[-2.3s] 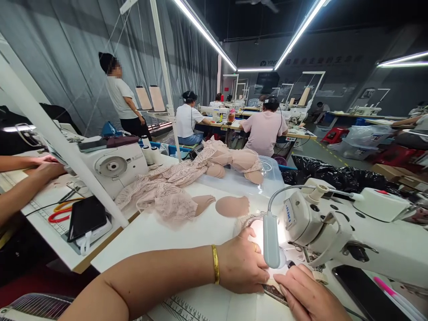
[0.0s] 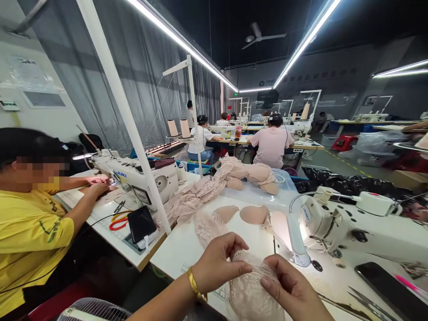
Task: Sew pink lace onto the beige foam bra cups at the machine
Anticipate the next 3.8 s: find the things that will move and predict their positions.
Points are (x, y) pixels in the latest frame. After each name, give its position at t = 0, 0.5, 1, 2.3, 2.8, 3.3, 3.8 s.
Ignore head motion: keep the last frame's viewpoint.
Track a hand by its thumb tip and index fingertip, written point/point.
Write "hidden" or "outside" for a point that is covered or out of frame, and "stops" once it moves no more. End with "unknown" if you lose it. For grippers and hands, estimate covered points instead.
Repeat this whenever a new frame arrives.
pink lace piece: (253, 291) (262, 290) (271, 286) (271, 247) (263, 242) (267, 248) (267, 248)
beige foam bra cup: (225, 213) (225, 213) (231, 213) (275, 246) (288, 265) hidden hidden
left hand: (254, 273)/(244, 252) (271, 276)/(254, 263) (233, 209)/(231, 211) (265, 255)/(264, 254) (278, 266)/(277, 266) (281, 266)/(281, 269) (285, 267)/(281, 267)

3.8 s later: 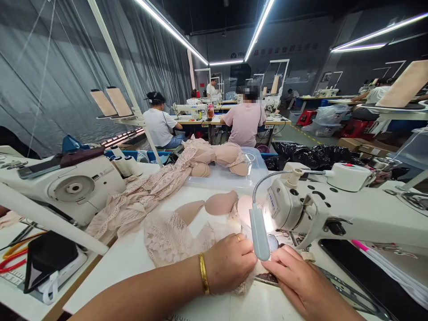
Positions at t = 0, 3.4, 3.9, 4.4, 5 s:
pink lace piece: (231, 250) (231, 320) outside (258, 305) (259, 286)
beige foam bra cup: hidden outside outside (267, 301) (270, 276)
left hand: (252, 265)/(247, 267) (218, 279)/(229, 278) (235, 297)/(239, 277) outside (253, 295)/(251, 289)

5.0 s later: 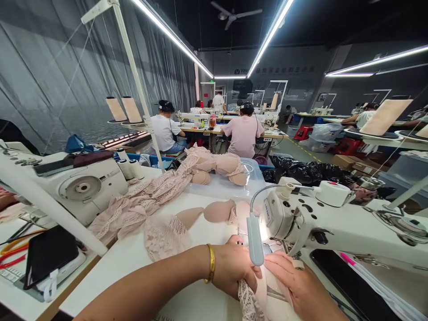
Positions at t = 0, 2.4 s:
pink lace piece: (253, 294) (265, 273)
beige foam bra cup: (263, 281) (266, 262)
left hand: (247, 302)/(245, 296) (252, 259)/(248, 264)
right hand: (277, 272)/(261, 265) (284, 264)/(271, 254)

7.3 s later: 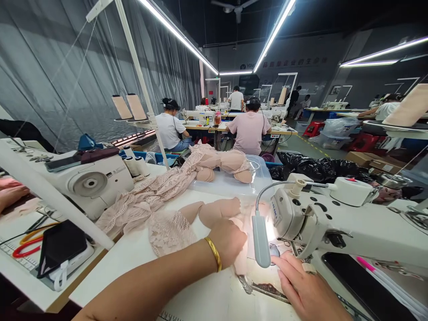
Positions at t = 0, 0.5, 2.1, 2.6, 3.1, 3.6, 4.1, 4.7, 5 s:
pink lace piece: (246, 239) (240, 223) hidden hidden hidden hidden hidden hidden hidden
pink lace piece: (170, 233) (170, 233) (160, 253) (151, 213) (181, 237) (214, 270) (214, 279) (230, 281) (234, 293)
beige foam bra cup: (250, 236) (245, 225) hidden hidden hidden hidden hidden hidden hidden
metal thread snips: hidden hidden hidden outside outside (301, 320) (246, 320) (291, 314) outside
left hand: (237, 245)/(235, 247) (253, 256)/(251, 261) (150, 246)/(161, 238) (152, 192)/(150, 197) (197, 218)/(196, 206) outside/(251, 261) outside/(252, 259) (206, 269)/(217, 257) outside/(233, 319)

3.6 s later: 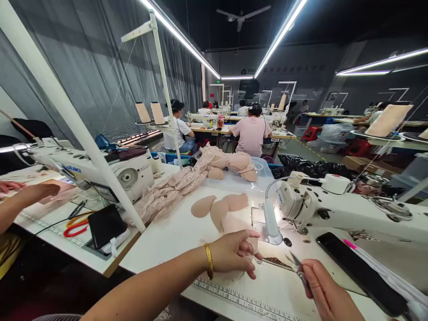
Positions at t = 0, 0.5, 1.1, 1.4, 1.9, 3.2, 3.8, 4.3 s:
pink lace piece: (235, 241) (236, 246) (249, 246) (250, 258) (248, 250) (249, 228) (241, 225) (240, 225)
beige foam bra cup: (219, 214) (219, 214) (219, 214) (219, 214) (219, 223) (250, 235) (265, 252) (265, 256)
metal thread snips: (300, 271) (263, 269) (293, 268) (330, 289) (330, 289) (330, 289) hidden hidden
left hand: (259, 278)/(262, 237) (260, 287)/(262, 236) (228, 241)/(235, 233) (247, 287)/(250, 276) (217, 219)/(227, 218) (238, 232)/(238, 230) (254, 247)/(255, 248) (261, 248)/(259, 248)
right hand: (307, 268)/(301, 273) (263, 276)/(262, 266) (287, 261)/(284, 256) (261, 238)/(263, 249) (264, 240)/(261, 241) (272, 250)/(261, 245) (285, 251)/(270, 246) (283, 252)/(267, 245)

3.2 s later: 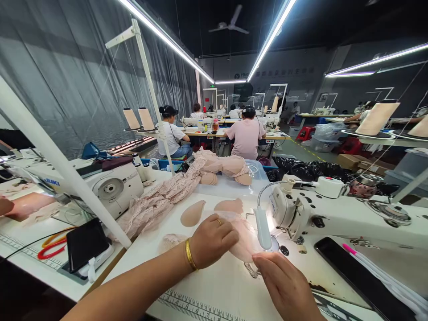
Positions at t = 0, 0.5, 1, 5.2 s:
pink lace piece: (242, 239) (235, 235) (235, 234) hidden
beige foam bra cup: (246, 244) (262, 253) (263, 253) hidden
left hand: (230, 244)/(231, 242) (250, 259)/(251, 260) (256, 260)/(255, 260) outside
right hand: (266, 265)/(254, 260) (281, 263)/(265, 258) (280, 264)/(262, 257) (269, 294)/(266, 290)

